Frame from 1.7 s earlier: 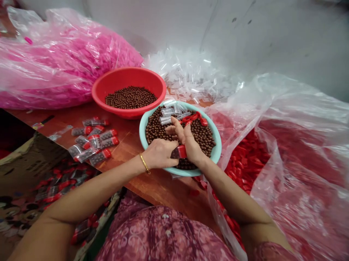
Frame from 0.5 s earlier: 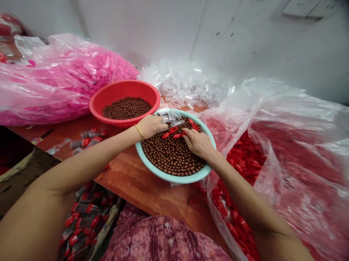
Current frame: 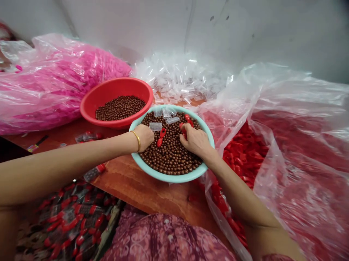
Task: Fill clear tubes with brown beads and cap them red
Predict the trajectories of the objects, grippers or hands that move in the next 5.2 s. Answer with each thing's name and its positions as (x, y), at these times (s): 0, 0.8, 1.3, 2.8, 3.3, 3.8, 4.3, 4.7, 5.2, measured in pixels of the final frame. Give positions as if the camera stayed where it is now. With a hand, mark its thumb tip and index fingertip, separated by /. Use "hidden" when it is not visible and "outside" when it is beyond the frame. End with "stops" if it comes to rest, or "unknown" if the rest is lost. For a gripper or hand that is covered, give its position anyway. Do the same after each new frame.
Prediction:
clear plastic tube: hidden hidden (176, 134) (161, 131) (168, 136) (170, 137) (170, 138) (169, 136) (165, 138)
red plastic cap: (182, 128) (188, 124) hidden (180, 142) (180, 124) (181, 125) (177, 131) (177, 131) (173, 135)
left hand: (148, 141)/(147, 144) (176, 142)/(176, 143) (181, 142)/(181, 135) (170, 138)/(167, 130) (172, 147)/(174, 136) (174, 147)/(176, 139) (172, 147)/(173, 142) (172, 145)/(169, 143) (175, 144)/(169, 143)
right hand: (182, 134)/(183, 129) (193, 130)/(189, 123) unknown

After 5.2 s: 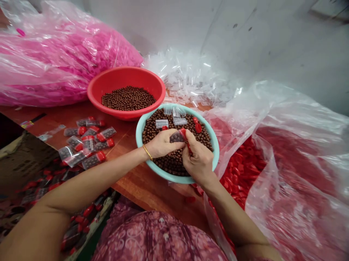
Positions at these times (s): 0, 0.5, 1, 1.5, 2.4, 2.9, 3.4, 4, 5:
clear plastic tube: (177, 137) (182, 143) (180, 155) (114, 145) (106, 149) hidden hidden hidden hidden
clear plastic tube: (162, 123) (162, 123) (162, 123) (162, 123) (164, 131) (180, 132) (184, 135) (184, 134) (183, 144)
red plastic cap: (184, 135) (190, 142) (184, 155) (122, 142) (114, 153) hidden hidden hidden hidden
red plastic cap: (165, 128) (165, 128) (165, 128) (164, 130) (206, 130) (208, 132) (199, 129) (198, 129) (189, 142)
left hand: (187, 144)/(180, 142) (186, 155)/(181, 151) (178, 160)/(176, 156) (121, 148)/(114, 151) (162, 131)/(158, 131) (183, 136)/(182, 136) (192, 143)/(189, 137) (191, 144)/(188, 137) (188, 153)/(181, 151)
right hand: (188, 145)/(183, 128) (202, 142)/(192, 129) (186, 136)/(172, 124) (162, 135)/(168, 132) (203, 137)/(201, 134) (207, 132)/(202, 131) (201, 131)/(193, 126) (201, 130)/(193, 128) (212, 118)/(190, 118)

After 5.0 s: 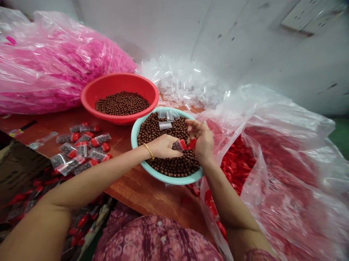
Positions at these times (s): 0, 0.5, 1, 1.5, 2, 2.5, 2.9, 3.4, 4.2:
clear plastic tube: (177, 146) (176, 149) (148, 163) (114, 181) stops
clear plastic tube: (165, 125) (165, 125) (165, 125) (168, 128) (170, 130) (173, 132) (177, 130) (175, 134) (173, 136)
red plastic cap: (183, 144) (183, 147) (150, 158) (112, 171) stops
red plastic cap: hidden hidden (185, 126) (182, 131) (178, 136) (185, 137) (183, 136) (187, 129) (178, 133)
right hand: (202, 120)/(183, 121) (200, 116)/(174, 117) (188, 129)/(188, 130) (187, 141)/(180, 142) (178, 138)/(184, 138) (182, 141)/(177, 141) (183, 140)/(184, 138) (188, 134)/(183, 130) (182, 140)/(176, 129)

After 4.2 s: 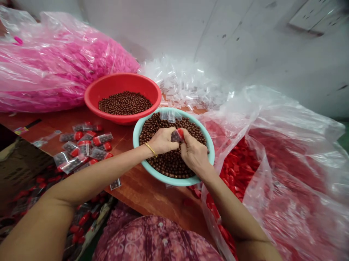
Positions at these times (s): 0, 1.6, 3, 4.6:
clear plastic tube: (175, 136) (91, 152) hidden hidden
clear plastic tube: hidden (166, 114) hidden (179, 137)
red plastic cap: (181, 134) (99, 152) hidden hidden
handful of red caps: hidden (229, 155) (185, 131) (186, 132)
left hand: (175, 143)/(175, 141) (100, 147)/(99, 143) (157, 142)/(154, 145) (188, 141)/(182, 142)
right hand: (184, 141)/(178, 129) (222, 160)/(233, 149) (191, 125)/(193, 127) (188, 140)/(184, 126)

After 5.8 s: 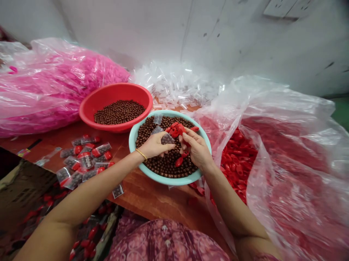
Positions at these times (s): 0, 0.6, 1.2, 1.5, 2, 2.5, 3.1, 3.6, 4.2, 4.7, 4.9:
clear plastic tube: (167, 139) (167, 137) (167, 140) (166, 139) (167, 142) (171, 144) (173, 147) hidden hidden hidden hidden
clear plastic tube: (156, 130) (156, 130) (156, 130) (156, 130) (156, 130) (156, 130) (156, 130) (156, 130) (157, 145) (172, 140) (171, 141)
red plastic cap: (181, 130) (181, 133) (175, 136) (180, 130) (172, 136) (175, 140) (179, 144) hidden hidden hidden hidden
red plastic cap: hidden hidden hidden hidden hidden hidden hidden (184, 152) (193, 140) (188, 135) (186, 136)
left hand: (175, 146)/(172, 142) (172, 146)/(172, 140) (174, 150)/(174, 144) (167, 133)/(171, 140) (174, 150)/(174, 145) (179, 152)/(173, 153) (177, 152)/(174, 151) (123, 140)/(120, 132) (152, 144)/(150, 147) (173, 147)/(178, 144) (175, 148)/(180, 142)
right hand: (182, 133)/(178, 130) (184, 134)/(180, 139) (172, 140)/(171, 140) (181, 131)/(178, 140) (173, 139)/(166, 133) (183, 125)/(173, 134) (196, 113)/(167, 110) (175, 151)/(188, 152) (194, 134)/(188, 141) (188, 138)/(186, 137) (190, 137)/(184, 137)

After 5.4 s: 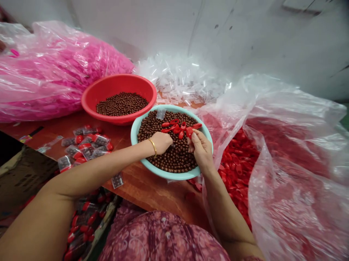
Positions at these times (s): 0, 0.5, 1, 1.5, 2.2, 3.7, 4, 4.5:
clear plastic tube: (172, 144) (174, 135) (174, 139) (174, 145) (174, 148) (102, 141) hidden hidden
red plastic cap: (189, 132) (191, 132) (181, 132) (181, 142) (182, 146) (110, 147) hidden hidden
left hand: (166, 144)/(166, 146) (178, 146)/(180, 139) (179, 146)/(178, 143) (179, 154)/(177, 150) (179, 156)/(175, 153) (108, 150)/(103, 150) (141, 126)/(141, 126) (167, 113)/(161, 109)
right hand: (192, 132)/(186, 133) (195, 134)/(190, 131) (184, 136)/(178, 128) (182, 147)/(176, 136) (185, 151)/(179, 140) (201, 138)/(196, 135) (184, 138)/(189, 138) (188, 131)/(189, 124)

